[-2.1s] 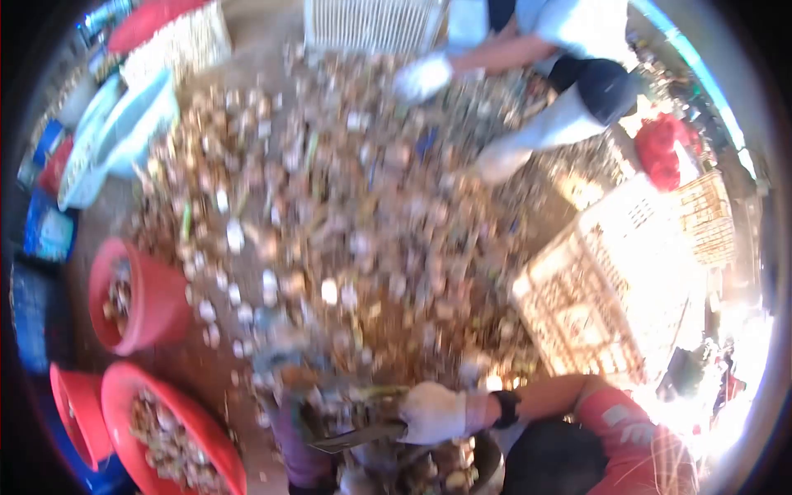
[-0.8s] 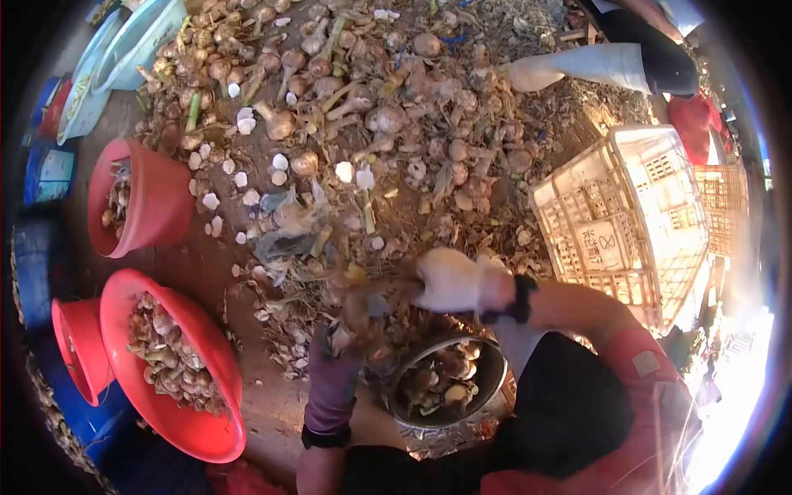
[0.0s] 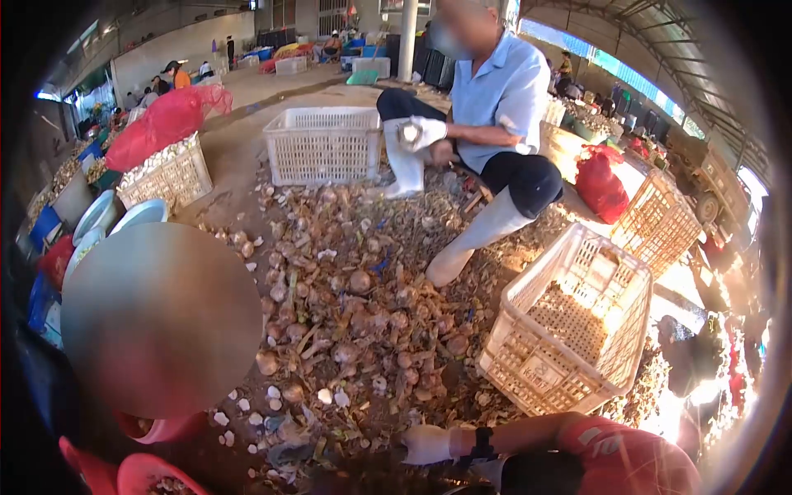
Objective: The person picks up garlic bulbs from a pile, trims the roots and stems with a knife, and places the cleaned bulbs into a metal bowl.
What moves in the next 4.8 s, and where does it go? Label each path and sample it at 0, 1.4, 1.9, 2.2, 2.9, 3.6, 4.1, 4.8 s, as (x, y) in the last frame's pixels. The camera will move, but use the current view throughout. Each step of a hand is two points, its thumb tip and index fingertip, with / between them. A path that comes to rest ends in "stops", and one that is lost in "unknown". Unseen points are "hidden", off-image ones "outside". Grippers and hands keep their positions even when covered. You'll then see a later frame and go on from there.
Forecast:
knife: hidden (386, 443) (365, 475) (368, 490) (374, 423) (381, 426) (378, 432) (363, 480)
garlic bulb: hidden (351, 494) (357, 478) (361, 481) hidden hidden hidden hidden
garlic bulb: hidden hidden (296, 433) (296, 433) (296, 433) (296, 433) (300, 458) (333, 447)
left hand: (342, 482)/(336, 471) (354, 492)/(346, 485) (362, 492)/(338, 473) outside/(363, 491) outside/(378, 483) outside (290, 490)/(290, 485) (362, 485)/(326, 467)
right hand: (397, 460)/(401, 452) (402, 449)/(407, 443) (386, 472)/(386, 464) (393, 480)/(390, 471) (386, 439)/(389, 436) (393, 437)/(394, 432) (397, 442)/(396, 437) (389, 470)/(383, 462)

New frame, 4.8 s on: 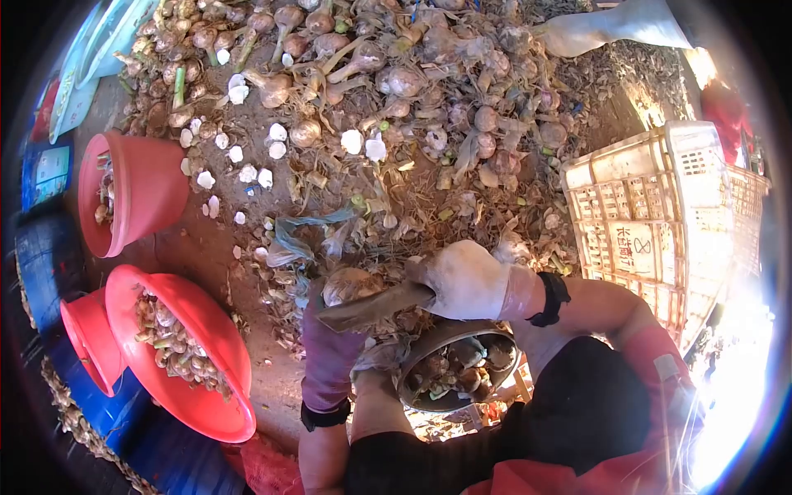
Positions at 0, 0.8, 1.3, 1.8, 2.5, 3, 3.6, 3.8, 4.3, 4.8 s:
knife: (379, 306) (429, 224) (389, 319) (411, 251) (447, 172) (399, 277) (412, 290) (392, 276) (430, 203) (465, 175)
garlic bulb: (350, 290) (396, 386) (319, 282) (410, 367) hidden hidden hidden hidden hidden hidden
garlic bulb: (304, 134) (304, 134) (304, 134) (304, 134) (325, 160) (384, 257) (329, 263) (357, 276) hidden hidden
left hand: (377, 317)/(329, 270) (416, 397)/(395, 327) (302, 295)/(306, 261) (425, 392)/(428, 357) (330, 165)/(309, 160) (403, 273)/(383, 244) (345, 281)/(333, 237) (329, 301)/(348, 263) (391, 274)/(383, 228) (263, 99)/(260, 99)
right hand: (421, 300)/(416, 281) (446, 236)/(450, 232) (426, 316)/(429, 302) (428, 265)/(429, 251) (461, 198)/(465, 194) (443, 266)/(436, 247) (440, 293)/(437, 280) (429, 290)/(425, 274) (452, 228)/(451, 219) (477, 195)/(481, 192)

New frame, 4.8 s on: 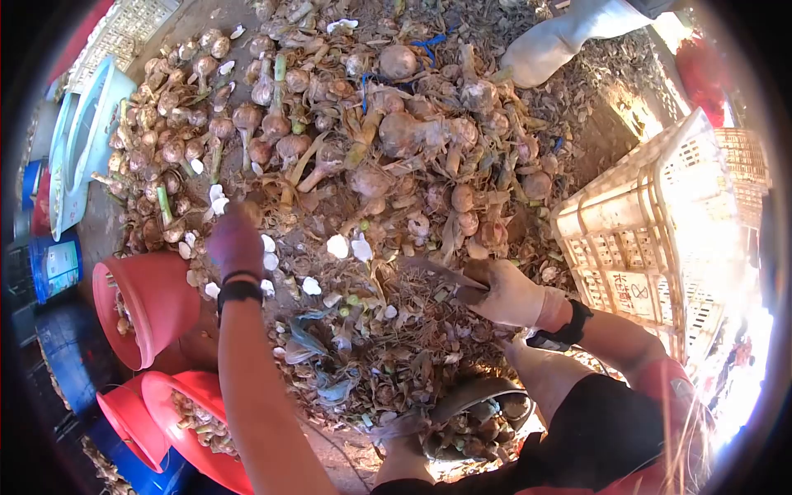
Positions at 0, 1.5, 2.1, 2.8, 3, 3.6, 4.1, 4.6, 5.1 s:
knife: (445, 276) (425, 335) (409, 420) (429, 312) (453, 296) (451, 282) (452, 271) (398, 385) (427, 306)
garlic bulb: (247, 213) (431, 478) (335, 379) hidden hidden hidden hidden hidden hidden
garlic bulb: (370, 181) (370, 181) (370, 181) (370, 181) (370, 181) (326, 218) (338, 233) (383, 373) (424, 441)
left hand: (244, 217)/(242, 215) (408, 463)/(406, 421) (328, 404)/(331, 365) (374, 330)/(352, 298) (309, 202)/(285, 175) (324, 332)/(321, 302) (350, 253)/(321, 213) (404, 394)/(369, 357) (428, 461)/(420, 424)
right hand: (459, 296)/(465, 288) (436, 346)/(436, 333) (437, 414)/(432, 397) (452, 329)/(451, 314) (463, 318)/(464, 301) (464, 303)/(467, 295) (465, 300)/(465, 287) (438, 375)/(435, 356) (444, 328)/(443, 320)

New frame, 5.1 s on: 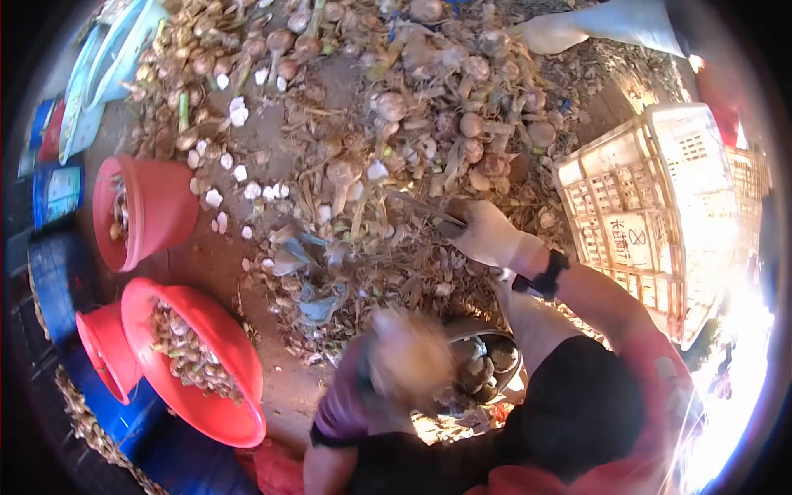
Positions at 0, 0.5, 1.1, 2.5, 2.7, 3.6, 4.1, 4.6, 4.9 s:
knife: (427, 210) (387, 272) (435, 189) (407, 205) (385, 290) (426, 242) (458, 167) (388, 271) (400, 268)
garlic bulb: (408, 353) (333, 275) hidden hidden hidden hidden hidden hidden hidden
garlic bulb: (343, 172) (343, 172) (343, 172) (357, 306) (346, 288) (431, 356) hidden hidden hidden
garlic bulb: hidden hidden hidden hidden hidden hidden (329, 151) (371, 250) (370, 275)
left hand: (410, 376)/(406, 328) (324, 297)/(329, 266) (388, 277)/(364, 242) (388, 325)/(353, 274) (377, 309)/(336, 266) (431, 361)/(434, 311) (327, 164)/(311, 152) (383, 275)/(374, 248) (395, 306)/(384, 286)
right hand: (441, 233)/(441, 229) (424, 284)/(427, 270) (449, 219)/(453, 213) (433, 226)/(438, 220) (418, 286)/(423, 271) (441, 254)/(443, 246) (466, 193)/(469, 186) (434, 263)/(431, 245) (437, 252)/(430, 238)

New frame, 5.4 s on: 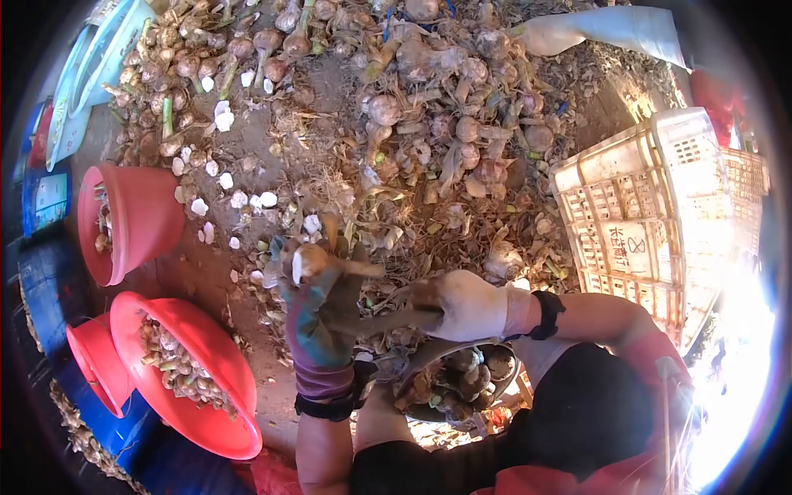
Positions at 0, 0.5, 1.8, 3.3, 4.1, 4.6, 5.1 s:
knife: (386, 322) (433, 237) (402, 296) (449, 196) (395, 276) (411, 243) (423, 247)
garlic bulb: (384, 110) (384, 110) (384, 110) (347, 118) (377, 258) (350, 283) (413, 326)
left hand: (316, 289)/(312, 249) (426, 355)/(426, 318) (395, 309)/(382, 286) (360, 155)/(356, 120) (400, 276)/(377, 247) (380, 303)/(351, 257) (431, 353)/(436, 321)
right hand: (420, 322)/(424, 308) (443, 257)/(447, 247) (438, 264)/(434, 249) (464, 219)/(459, 200) (434, 276)/(438, 256) (437, 263)/(443, 254) (437, 264)/(436, 252)

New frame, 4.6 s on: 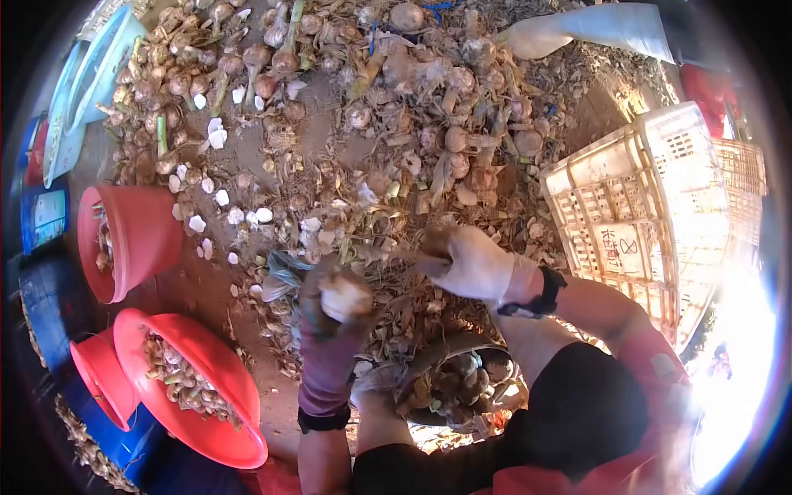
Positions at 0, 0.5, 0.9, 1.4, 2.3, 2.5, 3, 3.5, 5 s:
knife: (402, 256) (416, 259) (440, 213) (441, 215) (392, 285) (387, 315) (394, 318) (432, 231) (380, 318)
garlic bulb: (345, 297) (410, 336) hidden hidden hidden hidden hidden hidden hidden
garlic bulb: (359, 116) (359, 116) (359, 116) (343, 209) (370, 304) (371, 300) (373, 307) hidden hidden
garlic bulb: hidden hidden hidden (378, 159) (378, 159) (378, 159) (378, 159) (378, 159) (364, 298)
left hand: (374, 315)/(345, 272) (424, 362)/(429, 331) (369, 158)/(347, 139) (351, 210)/(347, 205) (392, 330)/(360, 285) (388, 320)/(359, 280) (394, 332)/(369, 298) (419, 286)/(405, 252) (386, 318)/(369, 291)
right hand: (428, 275)/(434, 266) (430, 274)/(429, 262) (455, 234)/(450, 223) (454, 232)/(455, 224) (418, 303)/(419, 290) (431, 316)/(425, 296) (430, 305)/(419, 282) (449, 241)/(449, 231) (426, 305)/(419, 289)

